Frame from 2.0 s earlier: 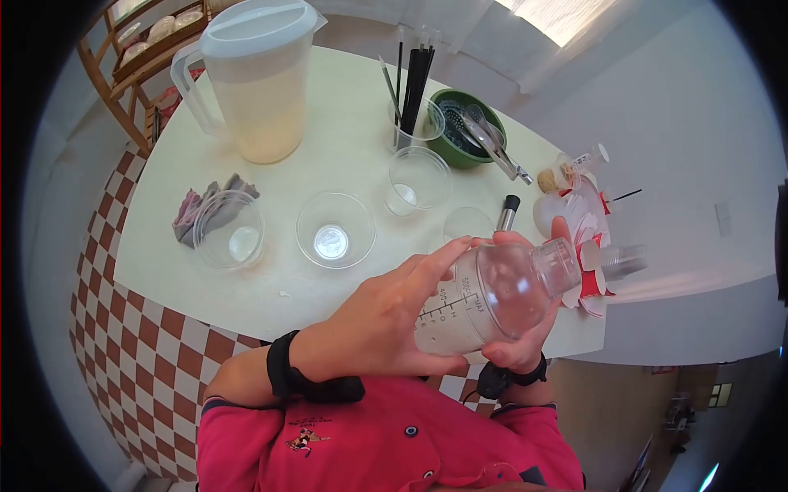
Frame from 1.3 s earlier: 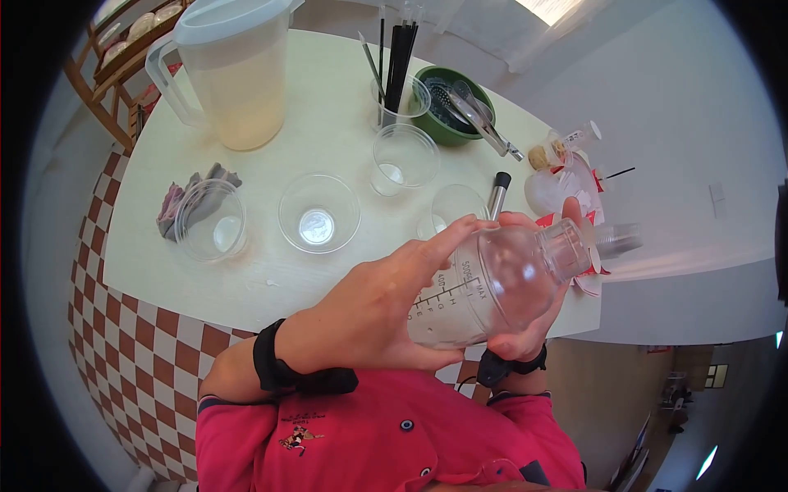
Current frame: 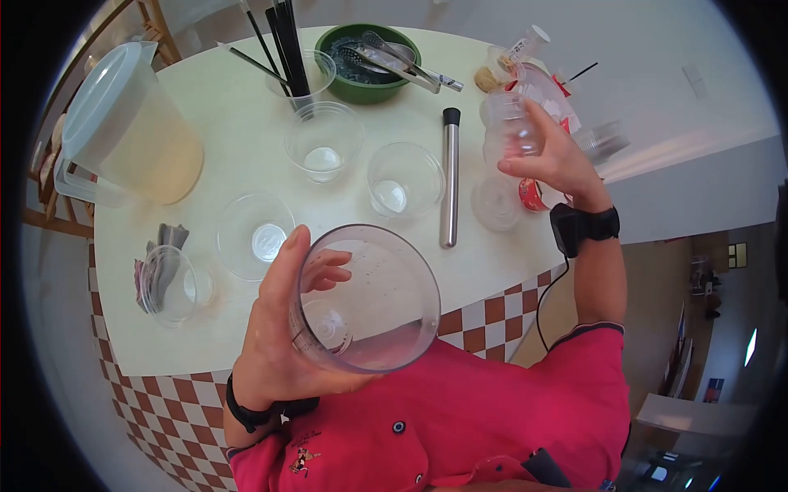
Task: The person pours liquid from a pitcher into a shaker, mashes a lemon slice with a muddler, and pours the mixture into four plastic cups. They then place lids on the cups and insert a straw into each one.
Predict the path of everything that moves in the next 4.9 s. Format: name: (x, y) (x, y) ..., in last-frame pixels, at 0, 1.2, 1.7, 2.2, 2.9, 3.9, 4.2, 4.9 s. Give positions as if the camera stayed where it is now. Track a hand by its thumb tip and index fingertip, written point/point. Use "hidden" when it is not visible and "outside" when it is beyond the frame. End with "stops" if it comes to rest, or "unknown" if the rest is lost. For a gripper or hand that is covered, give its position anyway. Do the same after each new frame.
clear measuring shaker cup: (359, 301) (296, 338) (286, 335) (291, 331) (292, 335) (283, 318) (282, 308) (289, 284)
clear domed shaker lid: (510, 130) hidden (486, 120) stops
perforated metal tongs: (394, 65) (394, 65) (394, 65) (394, 65) (382, 54) (395, 49) (410, 39) (388, 239)
clear ice cube: hidden hidden hidden hidden hidden hidden (373, 34) (294, 273)
left hand: (374, 380)/(294, 221) (334, 398)/(222, 270) (326, 396)/(215, 270) (327, 395)/(228, 270) (331, 393)/(225, 277) (324, 382)/(217, 259) (326, 376)/(215, 248) (337, 349)/(222, 229)
right hand: (504, 163)/(513, 104) (480, 133)/(472, 123) (497, 141)/(465, 105) (495, 131)/(475, 85) (395, 68)/(411, 57) (410, 56)/(414, 51) (426, 49)/(429, 46) (513, 256)/(455, 206)

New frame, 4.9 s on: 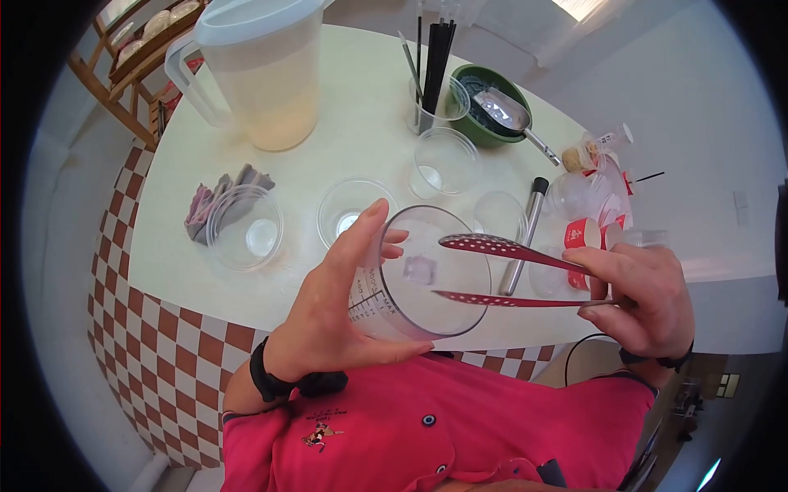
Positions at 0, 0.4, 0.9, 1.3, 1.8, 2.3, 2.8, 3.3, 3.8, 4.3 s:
clear measuring shaker cup: (419, 277) (413, 299) (396, 310) (390, 298) (417, 297) (409, 295) (411, 292) (419, 288) (422, 280) (425, 281)
perforated metal tongs: (523, 271) (566, 111) (515, 111) (534, 103) (521, 301) (623, 163) (609, 162) (608, 161) (601, 160) (611, 162)
clear ice cube: (420, 269) (378, 314) (360, 321) (354, 310) hidden hidden hidden hidden hidden hidden
clear ice cube: hidden hidden hidden (504, 87) (398, 311) hidden hidden hidden hidden hidden
left hand: (420, 347)/(387, 205) (409, 367)/(379, 232) (395, 378)/(356, 244) (395, 367)/(342, 227) (416, 364)/(382, 223) (434, 363)/(366, 215) (442, 355)/(364, 217) (452, 348)/(371, 215) (451, 344)/(379, 210) (456, 344)/(378, 209)
right hand: (594, 309)/(575, 263) (585, 138)/(585, 121) (528, 125)/(530, 119) (551, 123)/(547, 112) (567, 323)/(554, 283) (626, 177)/(627, 177) (625, 175)/(625, 171) (623, 172)/(618, 157) (617, 174)/(610, 154) (630, 173)/(623, 157)

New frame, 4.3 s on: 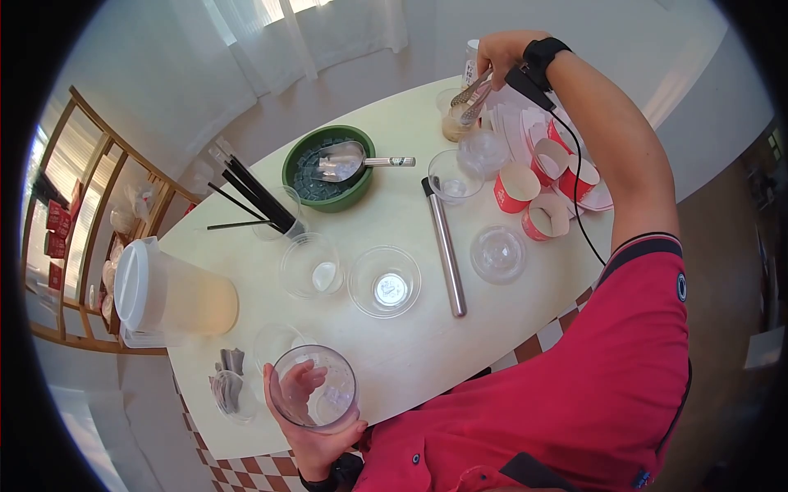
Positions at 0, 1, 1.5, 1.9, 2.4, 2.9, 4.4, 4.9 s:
clear measuring shaker cup: (316, 389) (367, 115) (411, 87) (404, 80) (207, 364) outside (318, 443) (352, 426)
perforated metal tongs: (474, 96) (479, 83) (476, 44) (465, 11) (486, 80) (345, 135) (318, 188) (318, 188)
steel muddler with black tip: (445, 247) (445, 247) (445, 247) (445, 247) (445, 247) (445, 247) (438, 218) (634, 227)
lemon slice: hidden (458, 95) (447, 57) (400, 106) (252, 373) hidden hidden hidden
left hand: (368, 422)/(262, 360) (392, 163)/(328, 68) (420, 119)/(384, 58) (419, 116)/(374, 52) (288, 408)/(126, 304) outside/(168, 487) (350, 465)/(277, 419) (376, 450)/(315, 401)
right hand: (502, 86)/(485, 76) (507, 82)/(494, 72) (510, 47)/(496, 37) (506, 18)/(492, 8) (511, 91)/(504, 79) (363, 143)/(372, 121) (451, 257)/(427, 249) (668, 299)/(685, 236)

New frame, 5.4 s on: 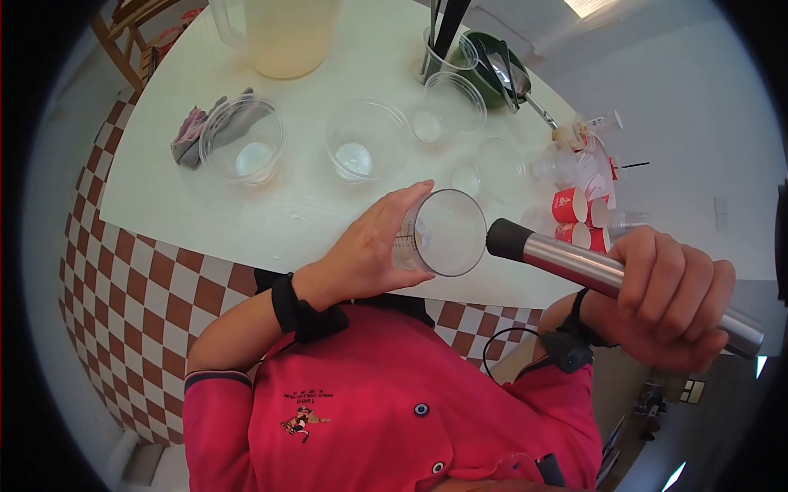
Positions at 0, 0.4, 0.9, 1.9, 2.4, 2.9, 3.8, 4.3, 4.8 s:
steel muddler with black tip: (622, 283) (569, 272) (531, 269) (523, 255) (510, 273) (490, 267) (499, 257) (525, 259) (496, 280)
right hand: (713, 353)/(690, 332) (644, 312)/(615, 303) (539, 306)/(534, 291) (522, 280)/(521, 280) (543, 293)/(528, 300) (478, 299)/(485, 293) (521, 255)/(511, 276) (549, 261)/(535, 275) (490, 297)/(494, 299)

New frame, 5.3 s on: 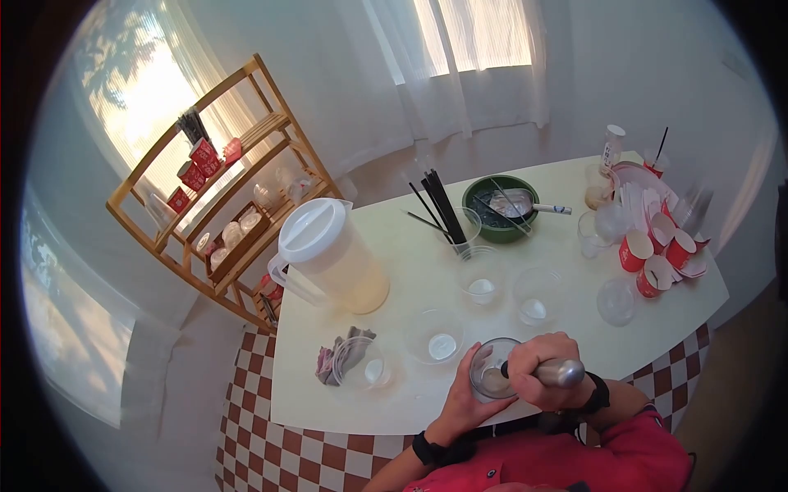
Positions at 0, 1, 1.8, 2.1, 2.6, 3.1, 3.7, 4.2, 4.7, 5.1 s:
steel muddler with black tip: (542, 371) (545, 383) (523, 381) (526, 366) (517, 385) (519, 383) (544, 369) (550, 374) (522, 376) (519, 378)
right hand: (513, 378)/(524, 383) (516, 397)/(527, 403) (493, 387)/(502, 393) (497, 370)/(508, 378) (485, 392)/(494, 396) (487, 390)/(497, 393) (526, 369)/(535, 382) (528, 385)/(537, 388) (502, 385)/(513, 390) (529, 392)/(536, 390)

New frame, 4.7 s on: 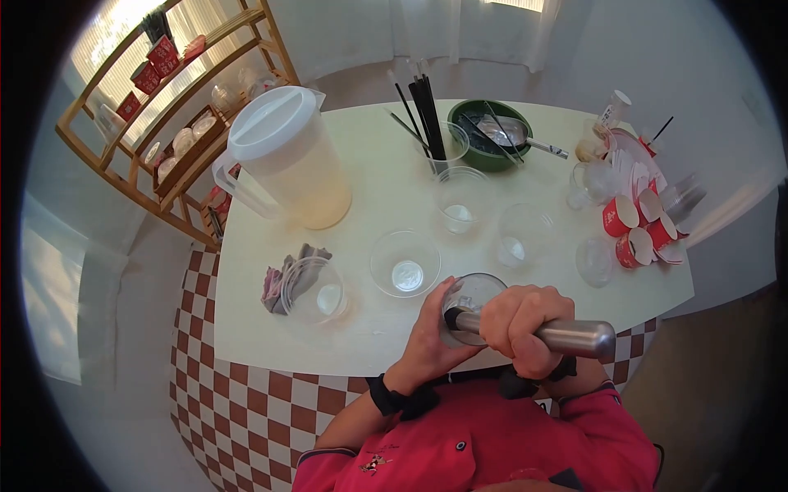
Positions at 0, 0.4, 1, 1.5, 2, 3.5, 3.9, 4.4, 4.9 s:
steel muddler with black tip: (529, 331) (525, 333) (480, 359) (501, 349) (494, 368) (483, 346) (494, 343) (512, 321) (515, 341)
right hand: (507, 341)/(514, 347) (545, 355)/(545, 351) (494, 394)/(501, 378) (525, 385)/(528, 374) (512, 411)/(518, 393) (501, 363)/(505, 359) (510, 358)/(515, 356) (536, 331)/(535, 331) (538, 364)/(541, 357)

